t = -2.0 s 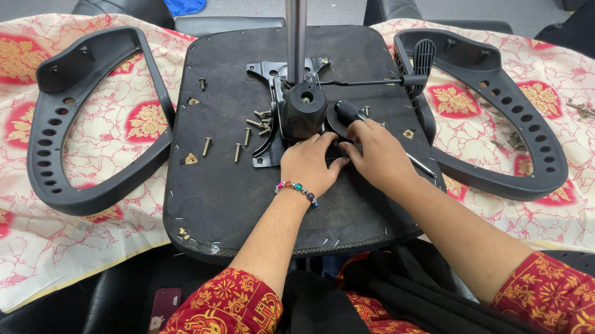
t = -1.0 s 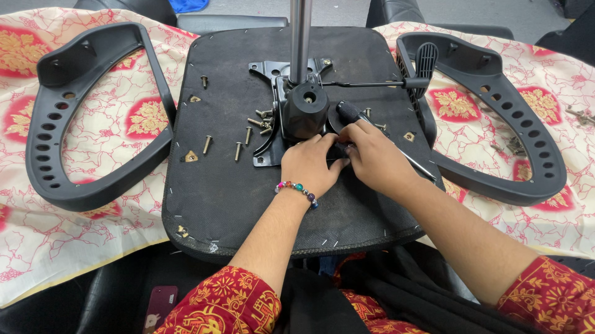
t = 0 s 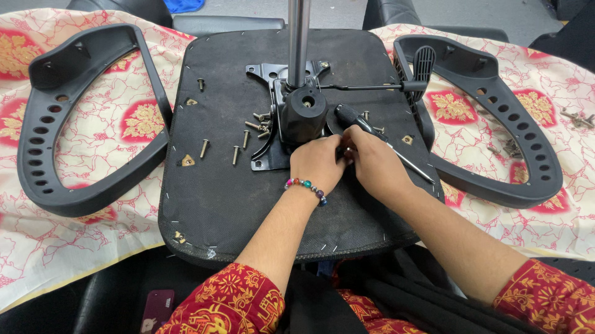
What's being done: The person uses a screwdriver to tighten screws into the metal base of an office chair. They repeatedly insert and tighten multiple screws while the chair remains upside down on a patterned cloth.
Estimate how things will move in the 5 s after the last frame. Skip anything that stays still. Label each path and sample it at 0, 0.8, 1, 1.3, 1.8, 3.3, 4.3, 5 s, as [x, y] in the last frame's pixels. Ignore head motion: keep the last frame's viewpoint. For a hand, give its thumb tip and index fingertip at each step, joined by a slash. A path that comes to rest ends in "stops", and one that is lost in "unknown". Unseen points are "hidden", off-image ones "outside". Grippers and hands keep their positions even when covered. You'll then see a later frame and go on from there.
left hand: [345, 157]/[339, 149] [348, 151]/[348, 150] [348, 151]/[347, 151] [357, 151]/[343, 147] [349, 151]/[355, 149] [353, 150]/[351, 146] [350, 151]/[348, 150] [352, 152]/[354, 146]
right hand: [353, 152]/[348, 140] [356, 148]/[359, 135] [361, 163]/[360, 152] [365, 154]/[364, 141] [366, 144]/[376, 122] [370, 133]/[374, 118] [369, 136]/[373, 122] [368, 136]/[371, 123]

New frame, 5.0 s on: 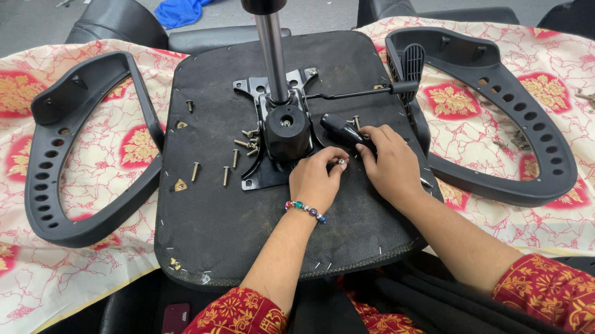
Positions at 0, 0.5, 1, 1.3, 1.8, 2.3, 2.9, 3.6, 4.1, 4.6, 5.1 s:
black-handled screwdriver: [357, 138] [357, 138] [357, 138] [357, 138] [357, 138] [357, 138] [357, 138] [367, 149] [367, 149] [369, 150] [362, 131]
silver screw: [341, 161] [340, 161] [340, 159] [340, 159] [341, 157] [342, 153] [343, 149] [236, 146] [241, 156] [244, 156] [247, 156]
left hand: [344, 164]/[346, 157] [351, 164]/[337, 158] [335, 155]/[338, 148] [339, 157]/[338, 146] [342, 163]/[340, 149] [348, 165]/[339, 144] [341, 153]/[341, 156] [232, 153]/[239, 163] [248, 158]/[239, 173] [256, 129]/[256, 135] [297, 100]/[286, 103]
right hand: [359, 146]/[363, 132] [355, 149]/[359, 143] [338, 160]/[348, 159] [341, 161]/[340, 153] [343, 162]/[340, 156] [347, 159]/[340, 154] [368, 165]/[371, 148] [377, 162]/[384, 143] [382, 163]/[382, 145] [378, 161]/[383, 146] [368, 149]/[370, 140]

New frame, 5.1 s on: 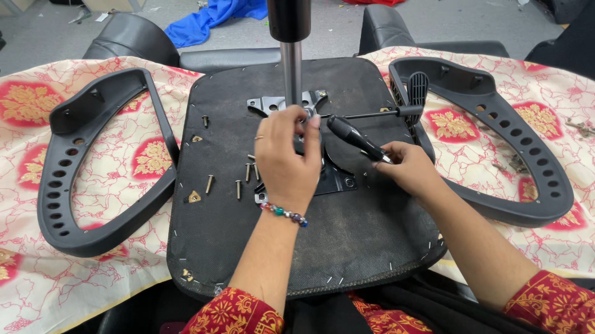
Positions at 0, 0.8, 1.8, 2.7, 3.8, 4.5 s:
black-handled screwdriver: [369, 148] [395, 82] [379, 45] [341, 50] [333, 47] [336, 49]
left hand: [315, 117]/[304, 119] [364, 128]/[360, 114] [332, 101]/[316, 90] [338, 103]/[315, 92] [328, 87]/[321, 97] [329, 83]/[316, 89]
right hand: [373, 166]/[374, 158] [386, 103]/[382, 95] [358, 59]/[364, 51] [328, 67]/[331, 57] [326, 55]/[325, 54] [327, 54]/[333, 51]

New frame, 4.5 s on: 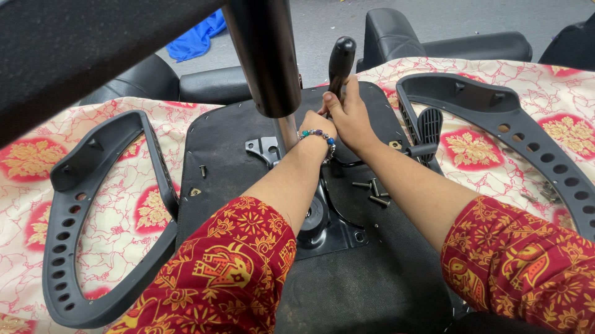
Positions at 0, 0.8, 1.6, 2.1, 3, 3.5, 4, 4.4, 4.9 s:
black-handled screwdriver: [337, 82] [333, 86] [336, 86] [330, 83] [330, 77] [320, 82] [339, 85] [329, 77] [326, 84]
right hand: [327, 92]/[334, 86] [325, 92]/[330, 87] [323, 98]/[324, 88] [327, 97]/[321, 89] [324, 84]/[315, 90] [322, 88]/[312, 93] [322, 91]/[336, 71] [324, 91]/[317, 82] [326, 89]/[318, 89]

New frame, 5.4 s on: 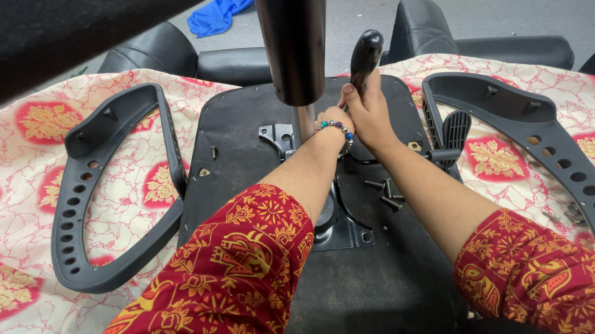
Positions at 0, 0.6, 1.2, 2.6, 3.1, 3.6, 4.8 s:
black-handled screwdriver: [359, 76] [356, 74] [365, 72] [394, 69] [387, 126] [387, 143] [387, 143]
left hand: [356, 99]/[344, 109] [357, 111]/[344, 111] [358, 107]/[347, 120] [344, 113]/[328, 108] [335, 95]/[329, 107] [338, 90]/[330, 105] [337, 111]/[326, 110]
right hand: [347, 85]/[352, 74] [346, 83]/[343, 80] [352, 80]/[345, 82] [381, 75]/[394, 66] [391, 137]/[385, 122] [374, 124]/[370, 114] [345, 115]/[349, 113]

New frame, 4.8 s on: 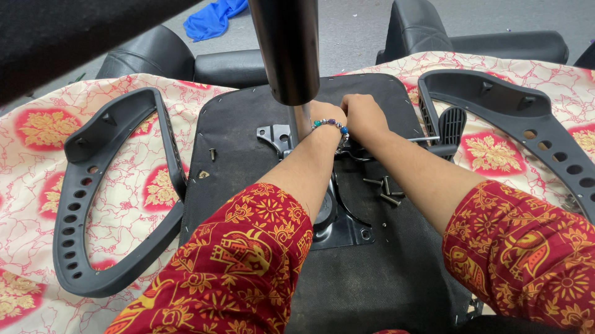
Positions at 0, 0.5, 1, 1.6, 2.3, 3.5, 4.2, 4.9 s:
left hand: [334, 111]/[322, 111] [334, 106]/[321, 108] [332, 92]/[327, 105] [336, 93]/[329, 105] [339, 91]/[323, 101] [344, 89]/[316, 95] [343, 90]/[319, 101] [343, 91]/[317, 100]
right hand: [341, 116]/[345, 114] [337, 116]/[341, 116] [331, 112]/[332, 103] [339, 105]/[343, 110] [335, 106]/[341, 100] [341, 105]/[347, 104] [344, 107]/[348, 109] [344, 105]/[349, 112]

